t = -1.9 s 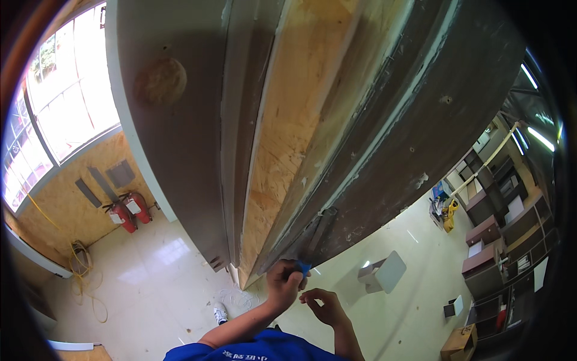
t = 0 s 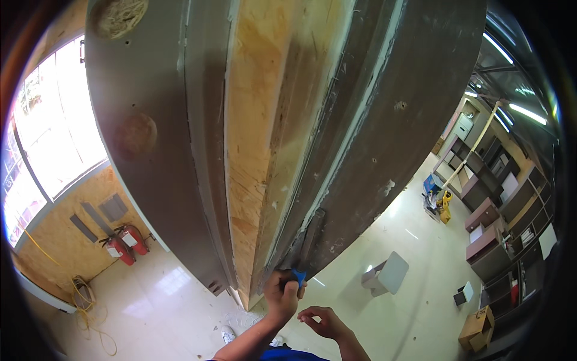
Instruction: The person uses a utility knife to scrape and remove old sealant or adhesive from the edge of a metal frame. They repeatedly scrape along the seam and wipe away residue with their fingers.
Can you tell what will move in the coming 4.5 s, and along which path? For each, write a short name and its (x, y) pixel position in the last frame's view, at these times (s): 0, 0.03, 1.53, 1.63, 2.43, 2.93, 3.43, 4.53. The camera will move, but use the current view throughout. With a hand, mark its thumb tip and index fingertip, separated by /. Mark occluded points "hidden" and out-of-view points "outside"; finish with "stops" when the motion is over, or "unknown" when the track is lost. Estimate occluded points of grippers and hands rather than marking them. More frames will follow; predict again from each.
blue-handled scraper knife: (302, 258) (302, 259) (220, 332) (218, 334) (193, 318) (199, 314) (205, 315) (205, 316)
short white sealant strip: hidden hidden (307, 230) (307, 230) (333, 207) (319, 217) (318, 209) hidden
left hand: (294, 281)/(293, 280) (293, 281)/(292, 280) (206, 337)/(210, 327) (204, 339)/(210, 330) (175, 324)/(186, 317) (181, 321)/(191, 314) (187, 321)/(195, 316) (187, 322)/(193, 314)
right hand: (305, 318)/(302, 316) (305, 319)/(302, 316) (283, 261)/(313, 239) (296, 244)/(322, 231) (327, 213)/(340, 208) (337, 218)/(337, 207) (336, 208)/(340, 206) (334, 212)/(339, 204)

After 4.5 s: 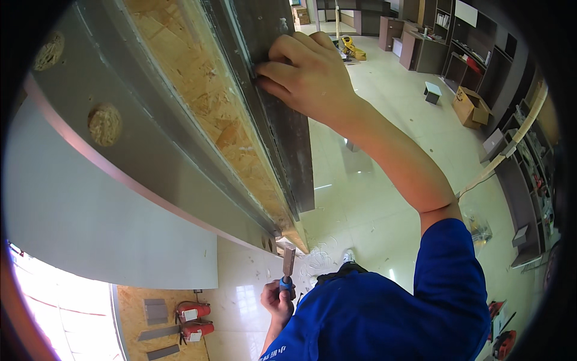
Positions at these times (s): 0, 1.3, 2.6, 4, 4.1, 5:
blue-handled scraper knife: (288, 274) (279, 157) (277, 144) (277, 135) (277, 134) (263, 113)
left hand: (284, 293)/(280, 285) (309, 184)/(295, 178) (305, 168)/(287, 168) (303, 163)/(286, 162) (302, 163)/(286, 162) (296, 144)/(280, 147)
right hand: (270, 84)/(267, 73) (363, 83)/(361, 79) (354, 120)/(353, 118) (344, 134)/(344, 133) stops

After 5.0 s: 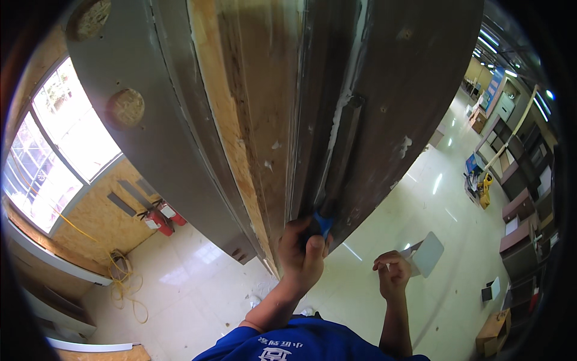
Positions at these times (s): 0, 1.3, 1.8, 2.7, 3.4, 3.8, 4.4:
blue-handled scraper knife: (332, 185) (323, 140) (224, 277) (193, 263) (193, 252) (187, 249) (188, 249)
long white sealant strip: (354, 59) (354, 59) (354, 59) (432, 65) (416, 24) (412, 34) (415, 28)
left hand: (316, 242)/(314, 223) (309, 213)/(317, 189) (225, 303)/(238, 281) (180, 279)/(195, 275) (184, 265)/(192, 263) stops
right hand: (381, 263)/(380, 262) (380, 268)/(380, 268) (311, 241)/(360, 181) (480, 96)/(467, 73) (402, 44)/(397, 16) (408, 42)/(403, 28) (423, 20)/outside

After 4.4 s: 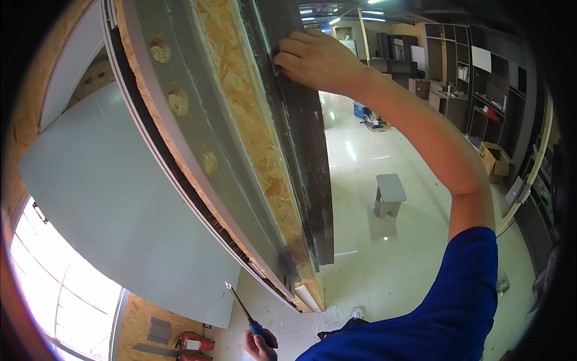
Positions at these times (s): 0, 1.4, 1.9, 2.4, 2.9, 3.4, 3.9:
blue-handled scraper knife: (251, 319) (245, 311) (249, 306) stops
long white sealant strip: (277, 69) (279, 57) (299, 97) (309, 79) (307, 71) (293, 92) (268, 24)
left hand: (256, 333)/(263, 332) (251, 324)/(258, 323) (254, 319)/(261, 318) (257, 322)/(258, 317) (256, 325)/(262, 323) stops
right hand: (289, 69)/(284, 62) (293, 55)/(296, 50) (287, 75)/(284, 60) (287, 42)/(289, 35) (295, 21)/(297, 16) (273, 38)/(276, 30) (269, 15)/(270, 2)

